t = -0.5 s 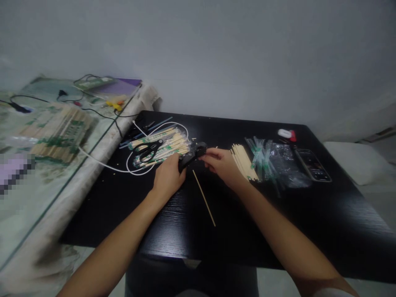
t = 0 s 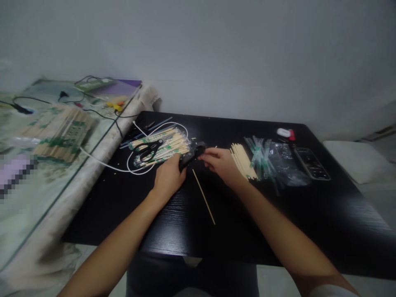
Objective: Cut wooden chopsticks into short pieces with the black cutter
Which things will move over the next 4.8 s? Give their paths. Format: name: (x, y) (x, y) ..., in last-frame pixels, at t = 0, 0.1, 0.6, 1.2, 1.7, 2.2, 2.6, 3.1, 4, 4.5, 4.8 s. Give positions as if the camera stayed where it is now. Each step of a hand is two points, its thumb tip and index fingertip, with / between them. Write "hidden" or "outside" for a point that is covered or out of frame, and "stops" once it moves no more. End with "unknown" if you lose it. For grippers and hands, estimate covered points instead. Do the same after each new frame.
wooden chopstick: (204, 157) (204, 157) (204, 157) (204, 158) (204, 158) (240, 171) (233, 180) (227, 180) (228, 179) (228, 179) hidden
wooden chopstick: (204, 196) (204, 196) (204, 196) (204, 196) (204, 196) (204, 196) (204, 196) (204, 196) (206, 201) (198, 215) (216, 166)
right hand: (200, 156)/(198, 158) (200, 156)/(198, 158) (201, 156)/(198, 159) (200, 157)/(198, 159) (199, 158)/(198, 159) (228, 148)/(229, 151) (224, 159)/(225, 161) (227, 171)/(225, 169) (208, 195)/(198, 199) (193, 214)/(195, 214) (211, 165)/(206, 166)

